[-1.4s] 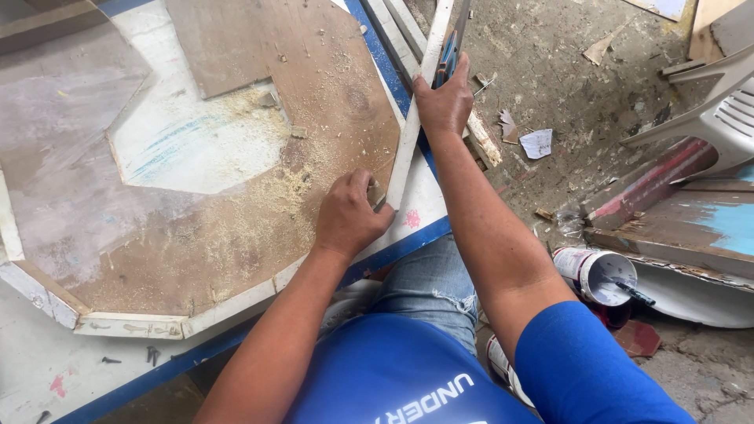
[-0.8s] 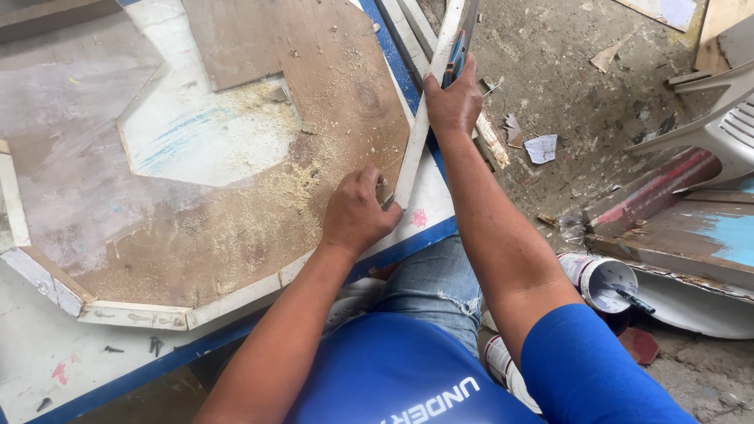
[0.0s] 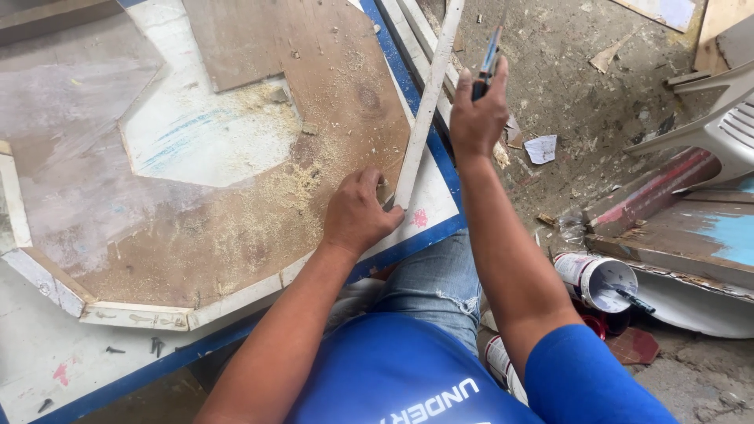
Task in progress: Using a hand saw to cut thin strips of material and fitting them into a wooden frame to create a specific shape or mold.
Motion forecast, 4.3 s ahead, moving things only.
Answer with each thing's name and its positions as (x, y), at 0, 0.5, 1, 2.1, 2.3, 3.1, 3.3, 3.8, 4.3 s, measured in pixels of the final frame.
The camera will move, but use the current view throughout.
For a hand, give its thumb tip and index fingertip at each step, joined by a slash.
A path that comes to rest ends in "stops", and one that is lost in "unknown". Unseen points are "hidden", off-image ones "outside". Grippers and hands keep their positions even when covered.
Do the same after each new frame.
hand saw with blue handle: (492, 49) (416, 161) (405, 190) (442, 164) (463, 165) (442, 170) (442, 170) (428, 172) (431, 170)
right hand: (467, 71)/(503, 58) (454, 257)/(457, 219) (445, 273)/(445, 237) (436, 248)/(447, 226) (444, 242)/(460, 219) (431, 241)/(454, 211) (432, 243)/(454, 213) (404, 252)/(432, 217) (408, 253)/(437, 218)

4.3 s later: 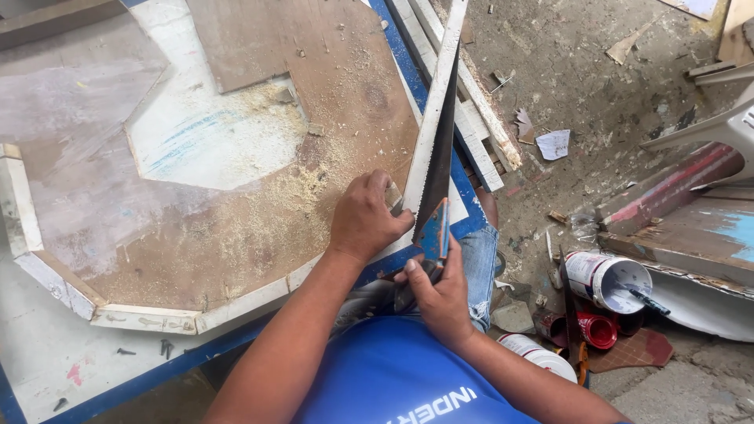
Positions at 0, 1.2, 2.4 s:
hand saw with blue handle: (438, 177) (407, 196) (404, 195)
right hand: (414, 262)/(444, 226) (449, 278)/(447, 244) (445, 277)/(443, 244)

